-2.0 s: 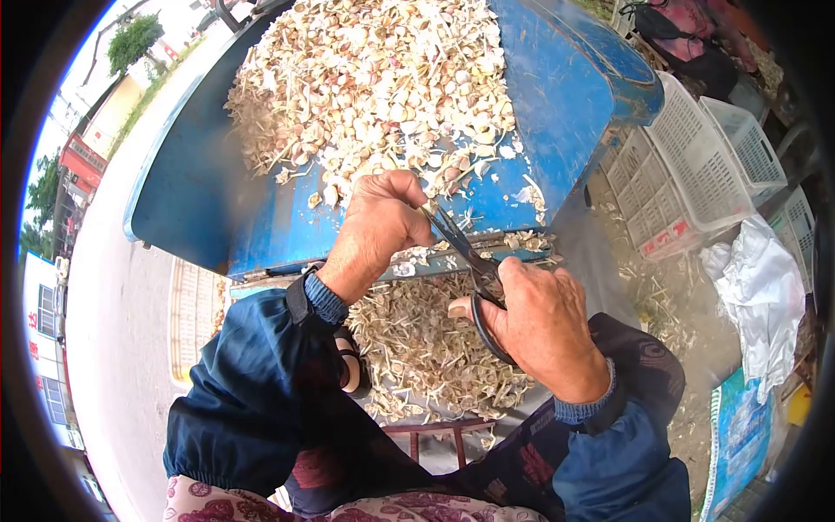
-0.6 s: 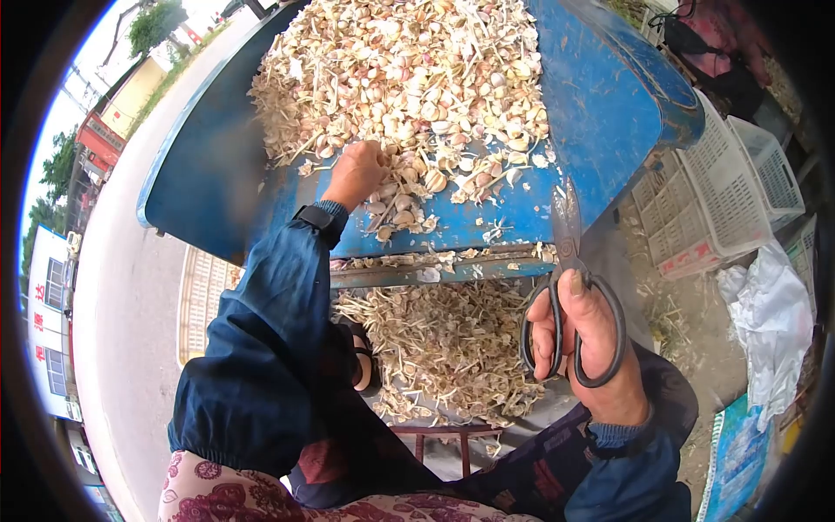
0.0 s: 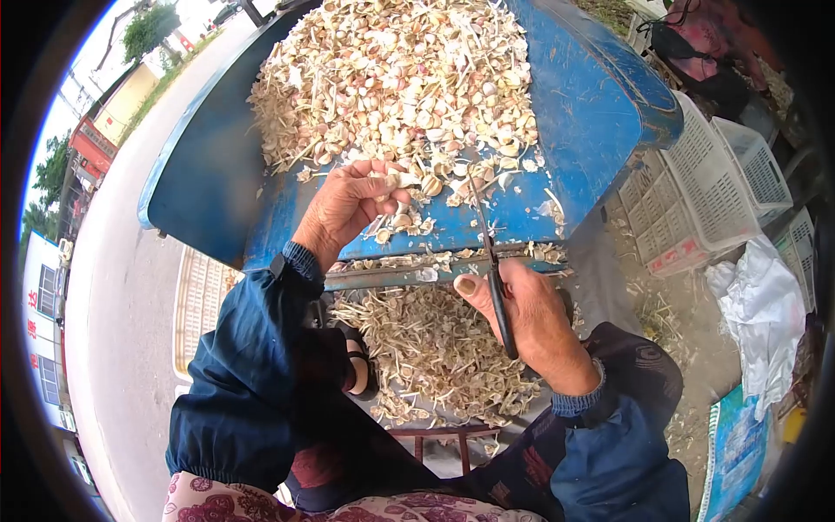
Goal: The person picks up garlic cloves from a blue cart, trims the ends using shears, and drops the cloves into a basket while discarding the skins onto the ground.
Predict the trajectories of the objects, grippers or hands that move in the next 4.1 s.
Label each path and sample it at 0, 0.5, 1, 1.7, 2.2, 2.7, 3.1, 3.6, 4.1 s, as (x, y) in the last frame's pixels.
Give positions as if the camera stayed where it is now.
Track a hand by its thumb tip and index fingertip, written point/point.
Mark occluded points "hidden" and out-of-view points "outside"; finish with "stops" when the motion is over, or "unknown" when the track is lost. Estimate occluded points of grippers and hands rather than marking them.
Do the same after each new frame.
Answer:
black-handled metal shears: (493, 265) (471, 263) (473, 282) (521, 260) (533, 258) (535, 259) (517, 256) (518, 254) (534, 252)
garlic clove: (404, 180) (426, 196) (436, 208) hidden hidden hidden hidden hidden hidden
left hand: (389, 179)/(394, 169) (417, 192)/(425, 186) (431, 210)/(440, 200) (387, 154)/(387, 156) (375, 161)/(370, 156) (363, 160)/(361, 168) (384, 161)/(381, 159) (383, 157)/(391, 153) (383, 150)/(384, 158)
right hand: (458, 288)/(499, 298) (447, 290)/(490, 285) (448, 288)/(479, 302) (525, 251)/(494, 299) (534, 255)/(508, 303) (534, 255)/(514, 303) (511, 255)/(501, 302) (511, 256)/(505, 303) (526, 254)/(518, 300)

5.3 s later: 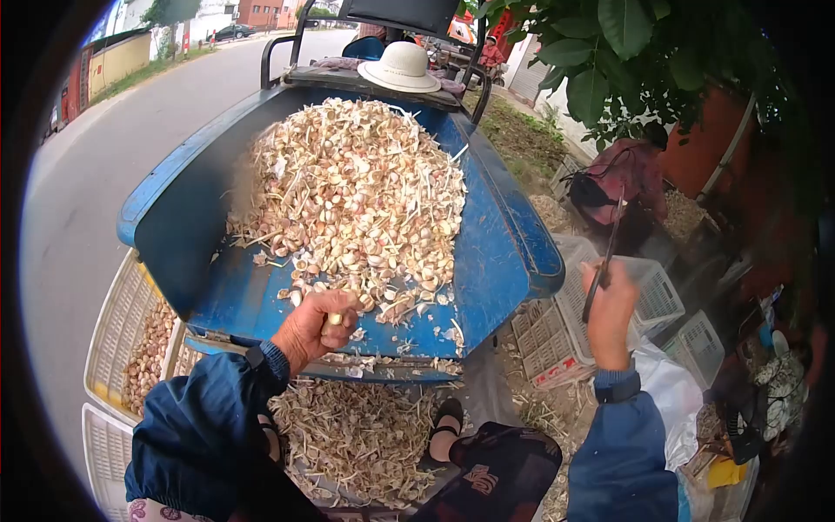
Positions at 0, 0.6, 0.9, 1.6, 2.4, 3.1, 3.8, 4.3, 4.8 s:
black-handled metal shears: (604, 265) (459, 329) (470, 327) (468, 325) (411, 340) (404, 342) (425, 337) (447, 333) (445, 335)
handful of garlic cloves: (335, 317) hidden hidden (345, 282) (340, 301) (300, 297) hidden hidden hidden
left hand: (351, 296)/(354, 306) (348, 280)/(342, 282) (340, 279)/(337, 281) (359, 272)/(357, 274) (359, 282)/(363, 281) (320, 280)/(321, 280) (122, 448)/(112, 452) (324, 301)/(329, 296) (330, 302)/(331, 300)
right hand: (584, 268)/(598, 272) (434, 341)/(440, 342) (444, 339)/(450, 342) (442, 338)/(447, 339) (394, 359)/(421, 359) (387, 355)/(412, 356) (402, 336)/(415, 348) (425, 337)/(437, 348) (426, 347)/(448, 353)

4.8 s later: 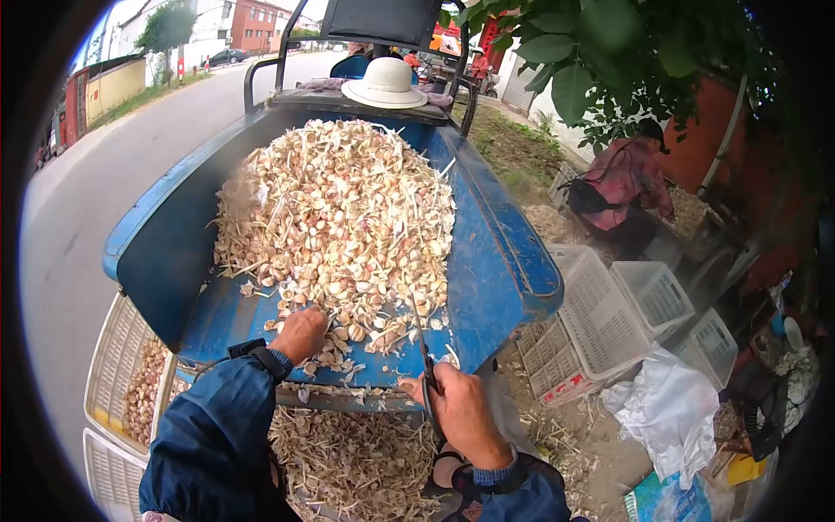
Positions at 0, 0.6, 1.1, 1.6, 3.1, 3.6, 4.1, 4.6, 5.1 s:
black-handled metal shears: (428, 369) (400, 383) (395, 386) (401, 399) (390, 422) (404, 420) (402, 426) (402, 408) (422, 406)
garlic clove: hidden (338, 331) (362, 344) (363, 362) (342, 401) hidden hidden hidden hidden
left hand: (316, 332)/(318, 330) (331, 320)/(336, 322) (355, 342)/(361, 337) (361, 359)/(362, 350) (335, 394)/(345, 382) (318, 349)/(321, 349) (329, 354)/(332, 350) (327, 339)/(323, 348) (358, 454)/(358, 455)
right hand: (407, 384)/(434, 388) (381, 403)/(415, 399) (378, 421)/(418, 407) (390, 420)/(419, 414) (377, 430)/(394, 449) (386, 435)/(417, 438) (381, 439)/(410, 441) (396, 426)/(423, 419) (422, 422)/(438, 420)

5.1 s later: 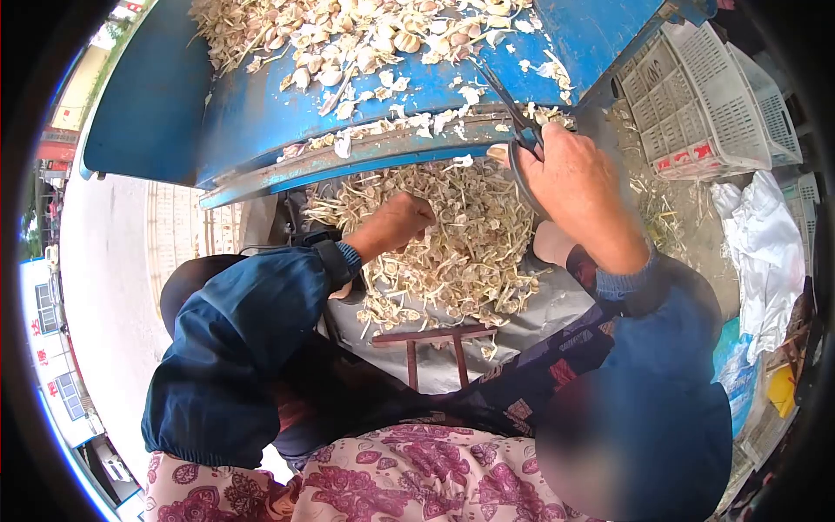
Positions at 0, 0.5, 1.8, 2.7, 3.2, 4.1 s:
black-handled metal shears: (522, 128) (562, 126) (510, 67) (454, 110) (426, 139) (498, 97)
left hand: (433, 221)/(435, 223) (456, 249)/(456, 242) (301, 72)/(298, 96) (340, 76)/(336, 78) (348, 78)/(353, 74) (344, 54)/(342, 56)
right hand: (524, 155)/(549, 155) (553, 160)/(589, 158) (479, 96)/(543, 112) (429, 138)/(489, 142) (398, 173)/(468, 166) (498, 80)/(486, 169)

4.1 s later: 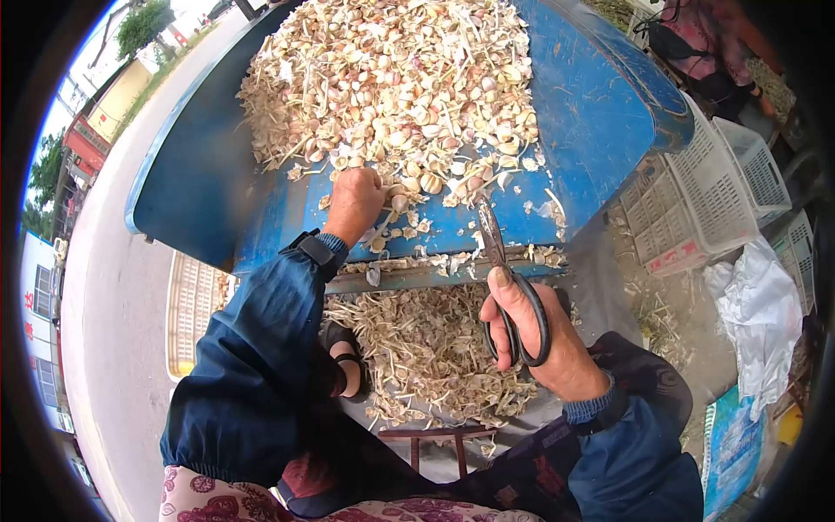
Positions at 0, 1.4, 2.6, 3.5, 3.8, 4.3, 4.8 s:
black-handled metal shears: (501, 274) (510, 237) (476, 270) (441, 287) (447, 295) (489, 267) (482, 268)
garlic clove: hidden hidden (337, 206) (398, 262) (403, 261) hidden hidden
left hand: (378, 188)/(376, 189) (123, 223)/(120, 235) (337, 209)/(341, 203) (394, 259)/(397, 245) (395, 260)/(402, 248) (334, 227)/(333, 217) (357, 190)/(356, 189)
right hand: (502, 268)/(489, 323) (515, 232)/(501, 287) (452, 289)/(474, 314) (415, 338)/(468, 303) (421, 331)/(466, 313) (496, 248)/(474, 306) (471, 267)/(474, 319)

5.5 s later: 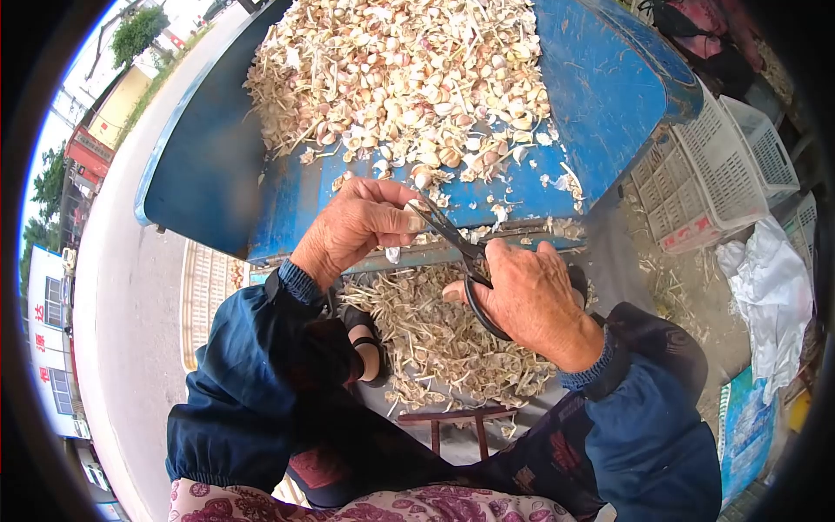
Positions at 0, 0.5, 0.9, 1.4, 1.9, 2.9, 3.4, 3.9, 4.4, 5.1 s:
black-handled metal shears: (470, 256) (498, 242) (490, 263) (490, 263) (473, 252) (528, 219) (518, 225) (504, 217) (483, 160) (486, 152)
garlic clove with dry stem: hidden hidden hidden hidden hidden hidden hidden (367, 147) (428, 210) (410, 180)
left hand: (417, 216)/(423, 204) (426, 231)/(430, 222) (353, 167)/(358, 159) (373, 172)/(372, 169) (420, 189)/(422, 181) (367, 151)/(363, 154) (384, 144)/(376, 145) (365, 153)/(358, 152) (423, 197)/(423, 197) (406, 184)/(418, 167)
right hand: (451, 292)/(500, 271) (500, 236)/(478, 304) (490, 258)/(483, 320) (480, 264)/(487, 317) (452, 280)/(495, 275) (531, 207)/(509, 266) (516, 216)/(505, 275) (491, 217)/(495, 270) (452, 204)/(453, 202) (452, 181)/(430, 193)

